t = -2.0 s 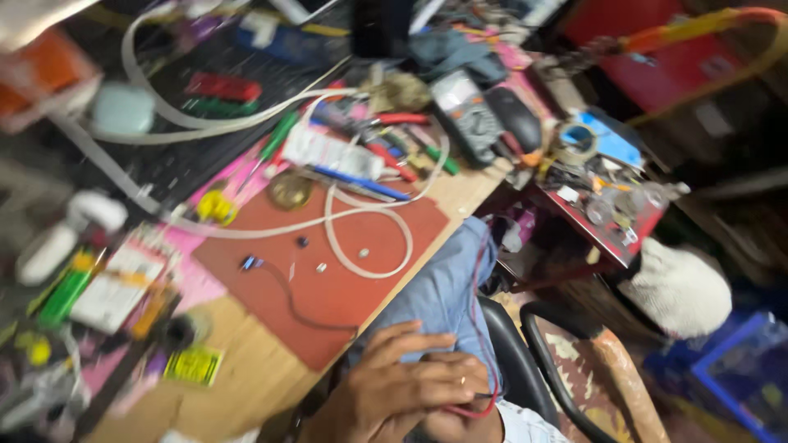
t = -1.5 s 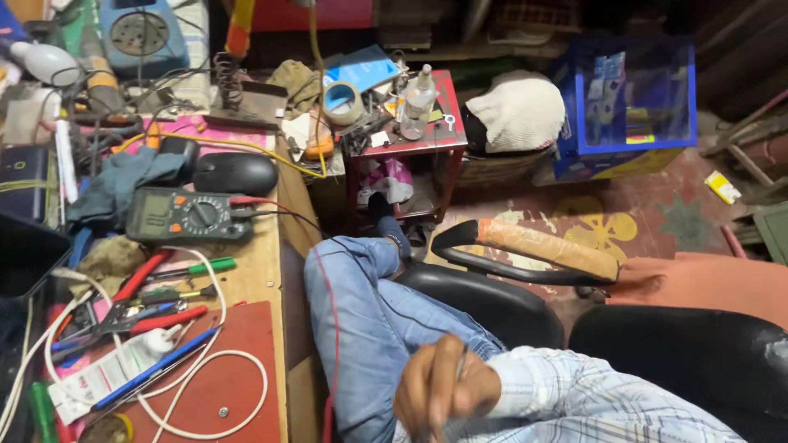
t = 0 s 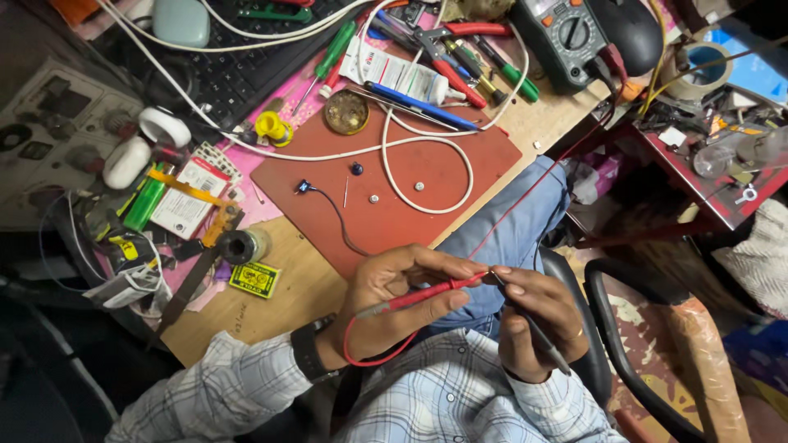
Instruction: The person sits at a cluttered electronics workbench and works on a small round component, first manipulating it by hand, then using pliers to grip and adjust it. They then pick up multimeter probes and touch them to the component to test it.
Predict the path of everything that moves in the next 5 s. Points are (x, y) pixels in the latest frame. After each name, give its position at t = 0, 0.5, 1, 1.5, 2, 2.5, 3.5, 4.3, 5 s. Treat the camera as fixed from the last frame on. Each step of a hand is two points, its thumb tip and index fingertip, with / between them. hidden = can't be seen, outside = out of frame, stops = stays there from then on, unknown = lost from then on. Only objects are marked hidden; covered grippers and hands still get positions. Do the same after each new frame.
red multimeter probe: (419, 297) (412, 300) (343, 219) (351, 232) (341, 242) (333, 234) (334, 263) (345, 252) (344, 251)
black multimeter probe: (532, 325) (548, 335) (457, 206) (450, 242) (459, 211) (411, 223) (453, 232) (421, 248) (420, 244)
left hand: (456, 300)/(463, 274) (457, 303)/(461, 275) (378, 201)/(364, 178) (384, 215)/(378, 196) (358, 217)/(361, 191) (354, 200)/(350, 179) (361, 238)/(354, 215) (366, 241)/(361, 221) (366, 240)/(360, 220)
right hand: (515, 320)/(518, 291) (536, 332)/(536, 295) (440, 199)/(421, 178) (411, 218)/(406, 198) (425, 200)/(427, 188) (391, 216)/(377, 195) (437, 242)/(439, 204) (403, 241)/(406, 220) (401, 237)/(402, 217)

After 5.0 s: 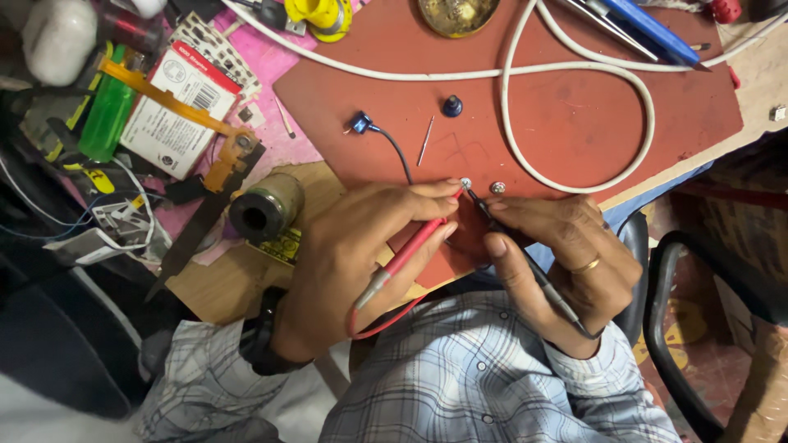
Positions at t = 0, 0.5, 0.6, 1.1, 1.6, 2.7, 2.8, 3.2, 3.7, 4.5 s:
red multimeter probe: (408, 250) (409, 252) (410, 253) (428, 271) (439, 262) (440, 261) (441, 262) (442, 258) stops
black multimeter probe: (524, 256) (524, 258) (525, 257) (555, 276) (560, 272) (560, 269) stops
left hand: (442, 233)/(442, 207) (441, 231)/(443, 210) (442, 233)/(445, 208) (471, 257)/(473, 218) (472, 250)/(480, 213) (476, 239)/(481, 212) (474, 243)/(481, 211) (481, 231)/(481, 206) (480, 226)/(485, 206) (477, 233)/(482, 204)
right hand: (493, 231)/(507, 207) (492, 224)/(507, 206) (493, 223)/(507, 204) (536, 240)/(552, 222) (534, 230)/(548, 215) (532, 232)/(545, 214) (530, 229)/(545, 215) (531, 230)/(544, 211) (534, 231)/(548, 213) (516, 228)/(538, 205)

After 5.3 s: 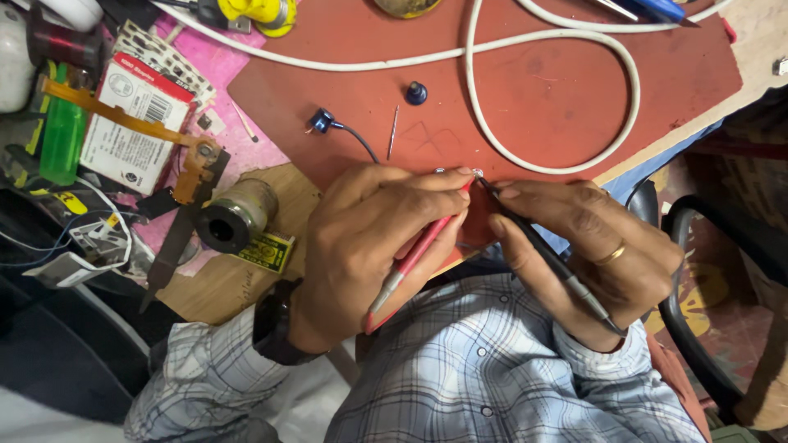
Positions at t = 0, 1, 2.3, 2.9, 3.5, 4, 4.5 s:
red multimeter probe: (415, 253) (418, 251) hidden (437, 285) (369, 247) (420, 251) (423, 247)
black multimeter probe: (549, 257) (558, 264) (596, 270) (602, 264) (579, 245) stops
left hand: (457, 221)/(456, 197) (456, 213)/(459, 200) outside (488, 247)/(499, 215) (411, 200)/(406, 180) (465, 216)/(463, 195) (461, 213)/(459, 196)
right hand: (500, 218)/(519, 187) (504, 210)/(519, 183) (562, 225)/(582, 207) (530, 226)/(563, 203) (511, 201)/(538, 185) (508, 204)/(534, 183) (508, 205)/(529, 180)

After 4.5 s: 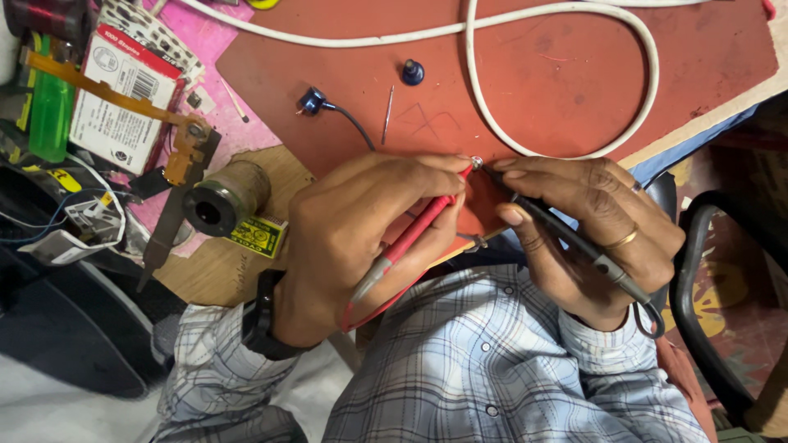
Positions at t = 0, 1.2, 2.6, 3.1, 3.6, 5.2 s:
red multimeter probe: (408, 236) (408, 236) (404, 242) (403, 244) (512, 343) hidden
black multimeter probe: (571, 236) (569, 240) (576, 239) (569, 237) (616, 255) hidden
left hand: (450, 202)/(446, 184) (457, 203)/(450, 183) (452, 209)/(450, 182) (455, 208)/(454, 184) (530, 337)/(542, 340) (464, 181)/(465, 165)
right hand: (502, 195)/(524, 170) (497, 200)/(517, 177) (500, 198)/(518, 176) (497, 196)/(514, 172) (561, 243)/(558, 221) unknown

